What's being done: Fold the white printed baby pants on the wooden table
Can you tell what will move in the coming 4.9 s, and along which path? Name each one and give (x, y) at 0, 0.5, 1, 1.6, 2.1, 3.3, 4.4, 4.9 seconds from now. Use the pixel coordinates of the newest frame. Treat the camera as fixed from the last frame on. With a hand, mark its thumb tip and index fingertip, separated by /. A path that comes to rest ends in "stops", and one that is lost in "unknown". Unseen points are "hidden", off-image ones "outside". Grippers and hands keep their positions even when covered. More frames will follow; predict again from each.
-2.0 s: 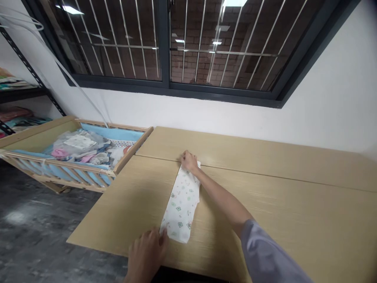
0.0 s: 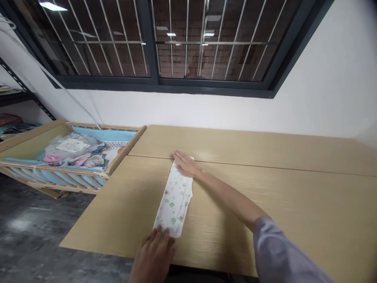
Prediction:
white printed baby pants: (175, 200) (176, 198) (181, 209) (181, 182) (182, 182) (182, 184) (184, 184) (184, 180)
left hand: (168, 244)/(171, 237) (166, 258)/(173, 243) unknown
right hand: (177, 167)/(172, 157) (182, 270)/(177, 241) (191, 262)/(182, 256) (188, 165)/(187, 163) (189, 163)/(188, 159) (176, 176)/(170, 167) (197, 202)/(194, 201) (198, 195)/(192, 190)

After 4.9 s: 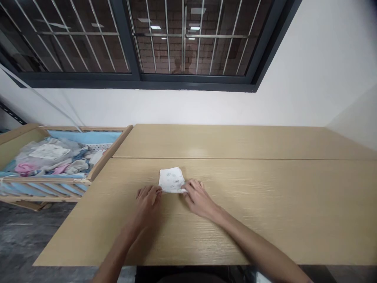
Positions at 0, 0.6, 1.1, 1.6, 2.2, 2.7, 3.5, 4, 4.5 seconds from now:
white printed baby pants: (171, 180) (172, 176) (171, 174) (171, 174) (171, 174) (174, 170) (176, 181) stops
left hand: (159, 192)/(161, 193) (160, 169)/(161, 171) (172, 175)/(167, 163) (170, 184)/(165, 168) (170, 188)/(169, 173) (167, 178)/(168, 174) (178, 190)/(170, 183) (187, 204)/(178, 189) (184, 202)/(178, 189)
right hand: (186, 194)/(180, 189) (182, 167)/(180, 162) (170, 182)/(168, 163) (172, 185)/(176, 166) (179, 185)/(176, 169) (183, 166)/(180, 160) (172, 172)/(169, 161) (174, 189)/(163, 183) (176, 166)/(171, 159)

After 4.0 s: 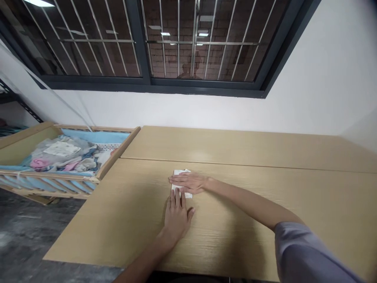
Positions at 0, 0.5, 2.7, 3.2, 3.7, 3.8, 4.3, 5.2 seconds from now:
white printed baby pants: (182, 184) (182, 184) hidden outside (157, 258) (169, 245) (186, 202) (186, 194)
right hand: (180, 192)/(168, 185) (182, 170)/(177, 162) unknown

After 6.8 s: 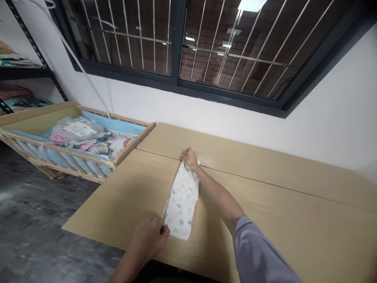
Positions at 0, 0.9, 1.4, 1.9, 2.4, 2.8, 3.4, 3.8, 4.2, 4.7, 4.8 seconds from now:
white printed baby pants: (182, 200) (188, 196) (188, 196) (188, 196) (190, 195) (191, 215) (196, 196) (190, 185) (193, 186) stops
left hand: (163, 225)/(161, 237) (182, 248)/(178, 230) (175, 253)/(176, 232) (176, 252)/(177, 233) (169, 239)/(173, 232) (162, 266)/(173, 270) (188, 181)/(187, 182) (185, 165)/(185, 166) (194, 205)/(186, 193) (192, 215)/(183, 201) (192, 212)/(183, 201)
right hand: (186, 156)/(186, 153) (169, 221)/(158, 203) (178, 192)/(173, 180) (186, 170)/(182, 161) (187, 255)/(181, 233) (192, 271)/(187, 261) (202, 186)/(199, 181) (197, 169)/(196, 169) (188, 185)/(182, 172) (181, 194)/(174, 183) (183, 186)/(178, 175)

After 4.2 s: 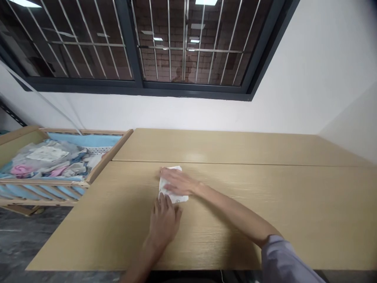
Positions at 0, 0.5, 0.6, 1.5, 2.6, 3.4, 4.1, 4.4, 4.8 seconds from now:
white printed baby pants: (173, 187) (173, 187) (173, 187) (173, 187) (175, 176) (173, 177) (173, 177) (175, 172) (176, 178)
left hand: (176, 205)/(168, 195) (177, 215)/(167, 204) (177, 213)/(167, 204) (169, 203)/(167, 211) (163, 170)/(164, 170) (177, 180)/(172, 168) (173, 190)/(170, 175) (165, 180)/(170, 172) (170, 183)/(164, 175)
right hand: (165, 187)/(159, 175) (163, 198)/(156, 188) (165, 189)/(159, 179) (176, 181)/(171, 169) (183, 169)/(183, 166) (174, 187)/(174, 170) (182, 188)/(179, 173) (184, 178)/(179, 169) (181, 167)/(181, 158)

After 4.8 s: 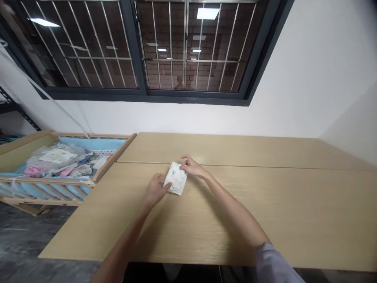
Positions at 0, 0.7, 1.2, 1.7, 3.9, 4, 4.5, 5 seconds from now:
white printed baby pants: (176, 178) (176, 186) (176, 186) (176, 186) outside outside (112, 268) (142, 230)
left hand: (169, 183)/(164, 176) (185, 200)/(175, 187) stops
right hand: (180, 168)/(181, 159) (171, 182)/(166, 173) (173, 192)/(165, 186) (177, 179)/(170, 173) outside outside unknown

